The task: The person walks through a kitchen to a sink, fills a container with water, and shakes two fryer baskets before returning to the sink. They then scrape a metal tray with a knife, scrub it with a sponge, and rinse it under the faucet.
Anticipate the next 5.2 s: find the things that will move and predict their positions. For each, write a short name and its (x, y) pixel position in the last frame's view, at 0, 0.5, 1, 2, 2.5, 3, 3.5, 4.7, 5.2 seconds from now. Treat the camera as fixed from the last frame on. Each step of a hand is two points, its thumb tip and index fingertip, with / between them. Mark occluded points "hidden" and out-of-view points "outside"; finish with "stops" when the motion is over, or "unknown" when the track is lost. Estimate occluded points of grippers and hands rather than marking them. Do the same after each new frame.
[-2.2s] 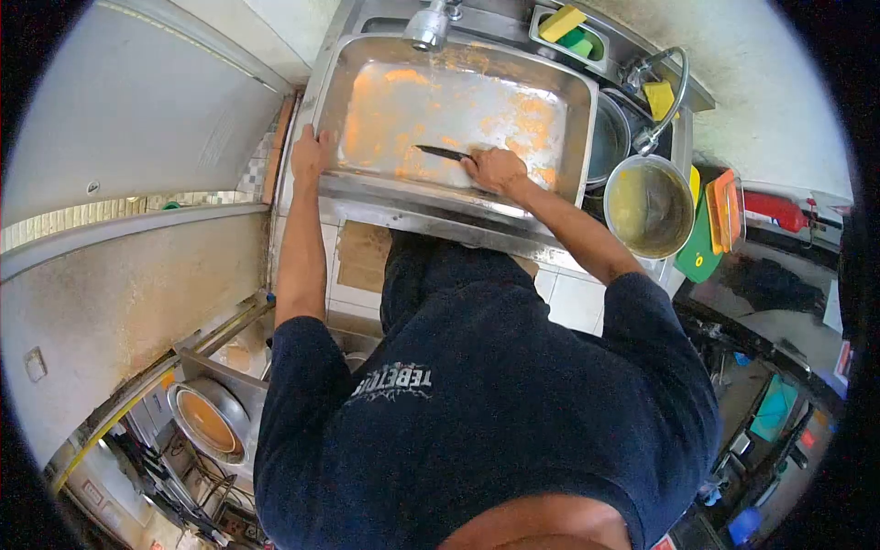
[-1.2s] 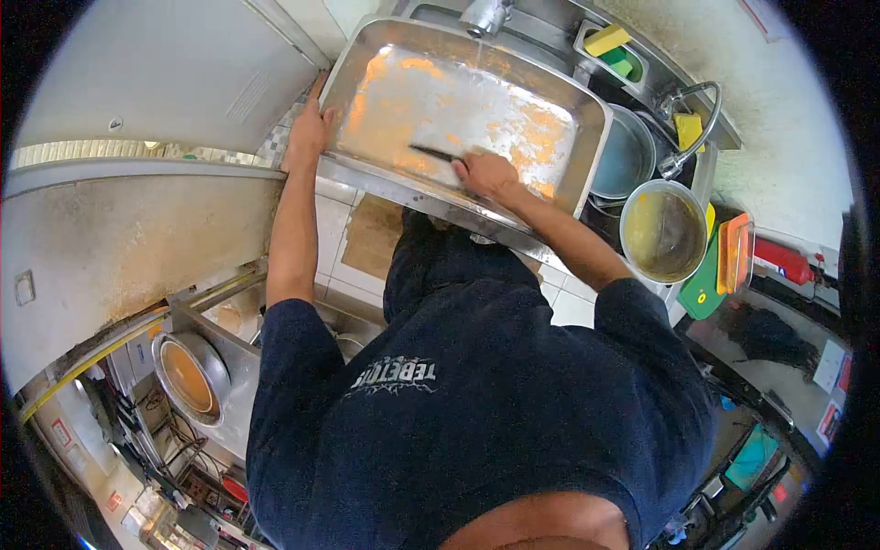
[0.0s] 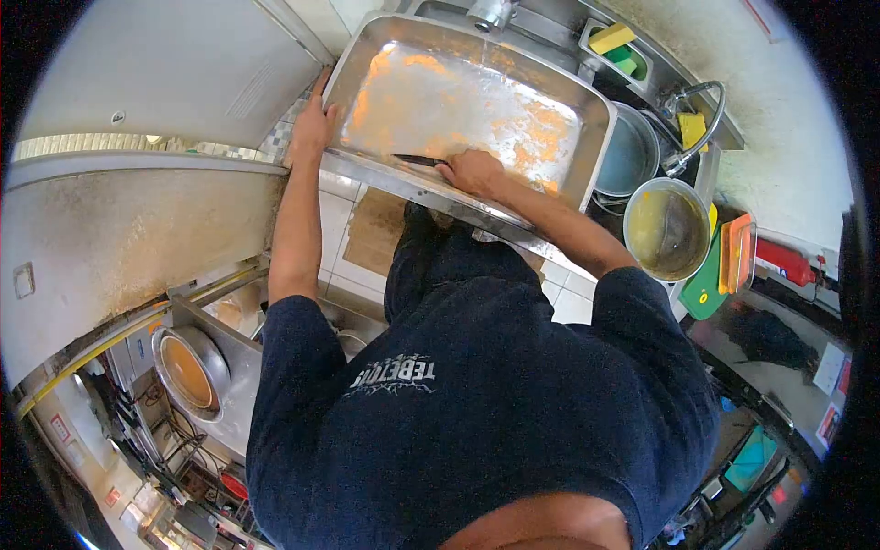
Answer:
large rectangular metal tray: (466, 120) (467, 129) (467, 129) (466, 129) (466, 129) (464, 131) (463, 134) (439, 118) (439, 117)
dark-bladed knife: (437, 164) (495, 151) (505, 151) (511, 166) (510, 160) (509, 165) (570, 214) (512, 204) (510, 214)
left hand: (336, 105)/(320, 106) (335, 106)/(320, 107) (335, 107)/(319, 106) (334, 106)/(319, 102) (335, 107)/(319, 104) (334, 108)/(318, 106) (334, 109)/(318, 109) (340, 127)/(343, 118) (340, 126)/(343, 117)
right hand: (446, 166)/(461, 170) (504, 156)/(517, 160) (510, 164)/(523, 166) (518, 174)/(538, 175) (516, 174)/(529, 166) (515, 172)/(532, 172) (582, 211)/(583, 212) (506, 203)/(517, 211) (516, 214)/(527, 223)

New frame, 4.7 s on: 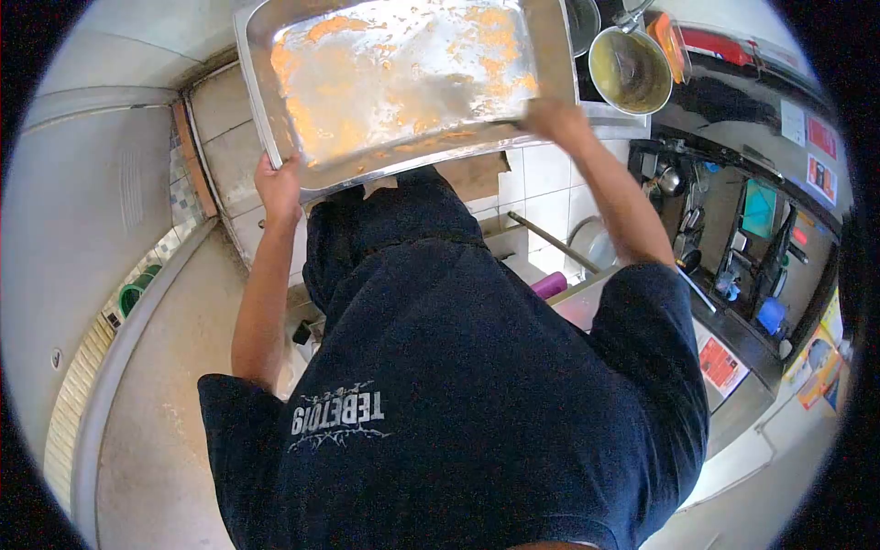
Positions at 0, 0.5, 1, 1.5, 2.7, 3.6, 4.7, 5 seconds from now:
large rectangular metal tray: (406, 76) (405, 75) (415, 83) (416, 83) (404, 77) (406, 77) (409, 72) (419, 63)
dark-bladed knife: (523, 124) (526, 134) (464, 145) (464, 141) (510, 119) (404, 149) (526, 50) (466, 42)
right hand: (520, 127)/(528, 126) (535, 133)/(543, 134) (474, 163)/(479, 166) (477, 156)/(481, 159) (502, 119)/(503, 117) (413, 156)/(419, 149) (523, 65)/(528, 65) (475, 56)/(483, 53)

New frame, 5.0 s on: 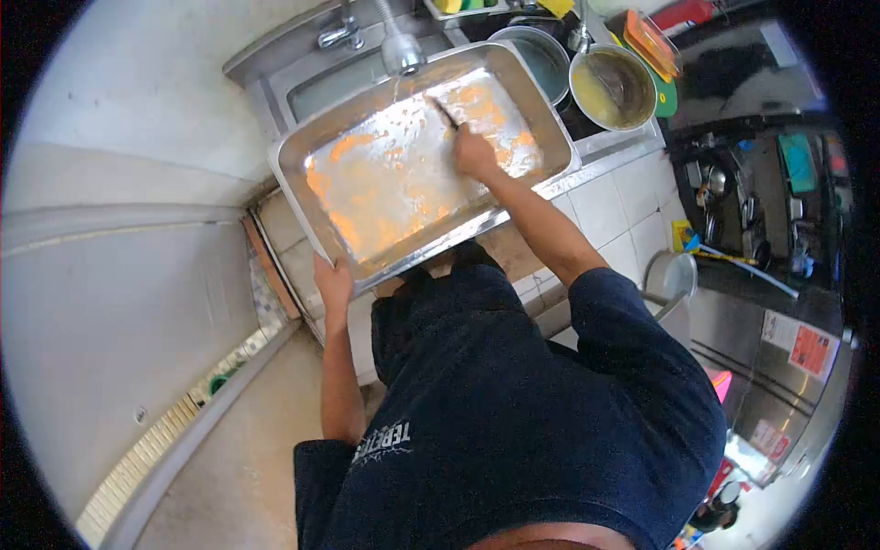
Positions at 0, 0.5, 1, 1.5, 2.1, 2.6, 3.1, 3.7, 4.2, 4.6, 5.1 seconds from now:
dark-bladed knife: (455, 126) (487, 122) (489, 128) (468, 141) (442, 146) (461, 130) (440, 127) (472, 144) (493, 150) (492, 134) (466, 141)
right hand: (466, 136)/(473, 130) (483, 139)/(490, 133) (481, 142)/(486, 140) (470, 156)/(476, 155) (454, 156)/(456, 151) (450, 147)/(456, 143) (438, 144)/(444, 140) (448, 168)/(463, 160) (461, 159)/(476, 157) (463, 144)/(474, 143) (466, 169)/(470, 168)

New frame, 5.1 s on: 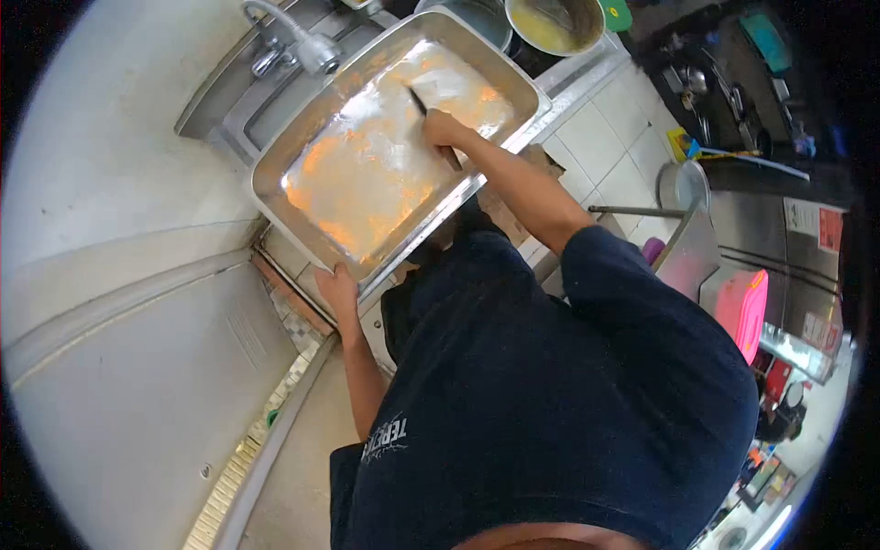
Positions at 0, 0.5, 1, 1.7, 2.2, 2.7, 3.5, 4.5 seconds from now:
large rectangular metal tray: (393, 142) (382, 157) (372, 157) (376, 154) (380, 150) (382, 154) (370, 163) (370, 158)
dark-bladed knife: (425, 113) (343, 68) (348, 64) (409, 21) (359, 32) (366, 72) hidden (304, 106)
right hand: (434, 140)/(439, 137) (359, 58)/(369, 52) (357, 51)/(356, 43) (410, 16)/(410, 15) (364, 31)/(365, 30) (368, 87)/(376, 88) (324, 94)/(321, 91) (323, 90)/(320, 91)

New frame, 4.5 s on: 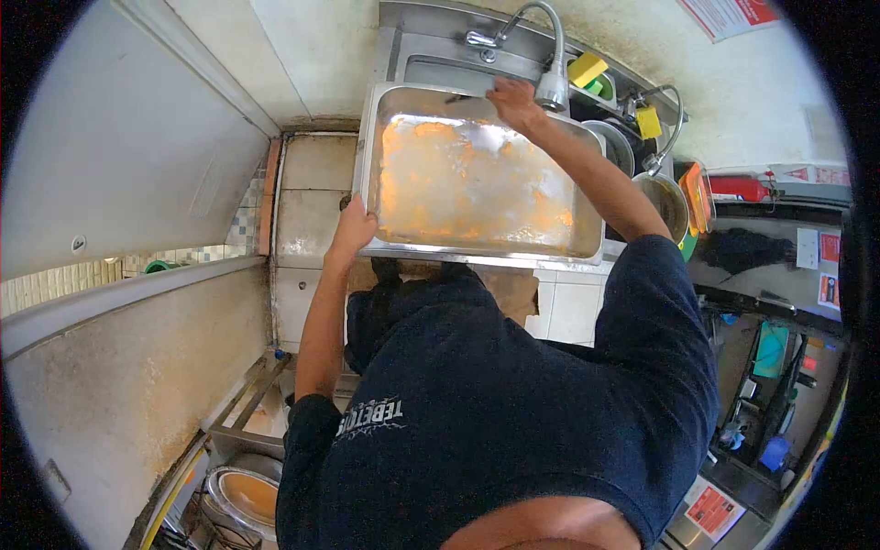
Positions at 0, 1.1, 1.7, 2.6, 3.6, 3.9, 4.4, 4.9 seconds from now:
dark-bladed knife: (476, 96) (466, 158) (462, 173) (426, 149) (411, 183) (412, 172) (416, 170) (405, 158)
right hand: (499, 103)/(495, 101) (475, 169)/(476, 168) (475, 174)/(478, 175) (432, 153)/(436, 153) (415, 189)/(419, 189) (417, 180)/(420, 178) (421, 183)/(424, 182) (410, 174)/(413, 173)

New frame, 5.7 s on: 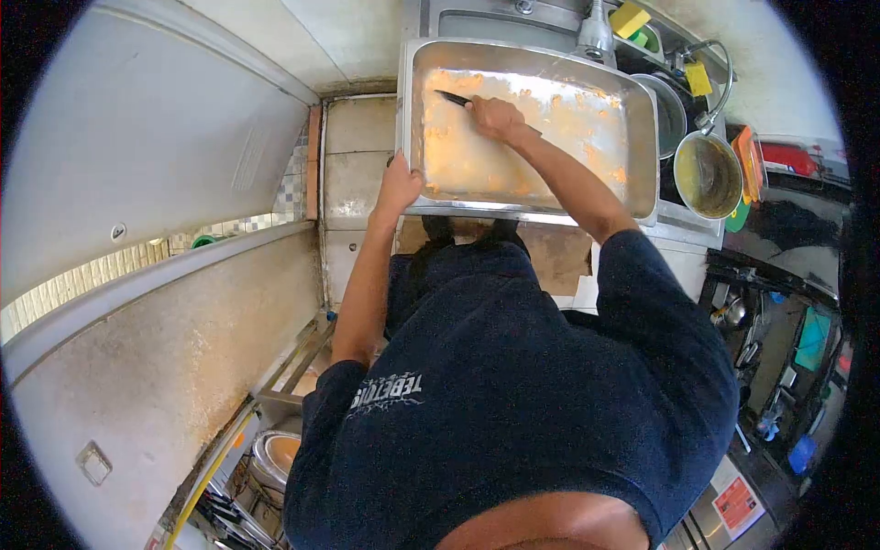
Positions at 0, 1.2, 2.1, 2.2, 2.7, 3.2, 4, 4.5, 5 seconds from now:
dark-bladed knife: (466, 103) (475, 166) (479, 114) (477, 113) (478, 159) (468, 164) (473, 184) (482, 163) (627, 213)
right hand: (470, 109)/(480, 112) (477, 171)/(490, 170) (479, 121)/(491, 126) (477, 119)/(489, 124) (476, 167)/(492, 168) (469, 165)/(479, 163) (477, 187)/(494, 185) (485, 168)/(500, 170) (631, 215)/(637, 215)

